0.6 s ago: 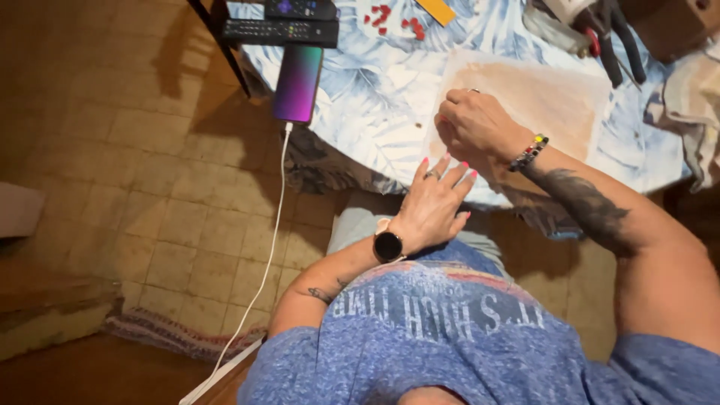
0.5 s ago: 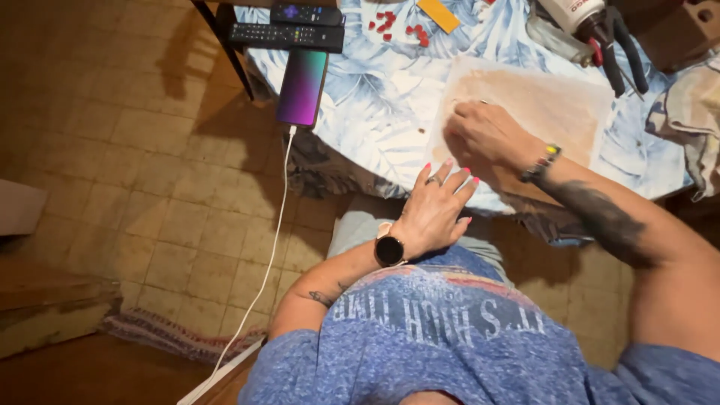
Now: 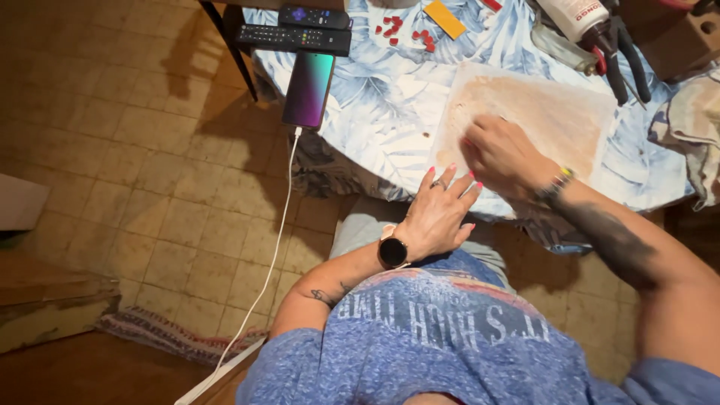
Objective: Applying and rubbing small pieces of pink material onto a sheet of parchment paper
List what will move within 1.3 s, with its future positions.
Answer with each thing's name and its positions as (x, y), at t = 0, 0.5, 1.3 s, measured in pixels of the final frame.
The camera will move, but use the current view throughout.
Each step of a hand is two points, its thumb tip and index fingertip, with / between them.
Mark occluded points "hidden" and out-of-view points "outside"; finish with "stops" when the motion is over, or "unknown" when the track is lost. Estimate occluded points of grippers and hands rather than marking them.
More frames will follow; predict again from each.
left hand: (471, 228)/(478, 186) (479, 218)/(480, 180) (452, 141)/(470, 148)
right hand: (466, 145)/(478, 151) (549, 188)/(559, 188) (469, 149)/(462, 165)

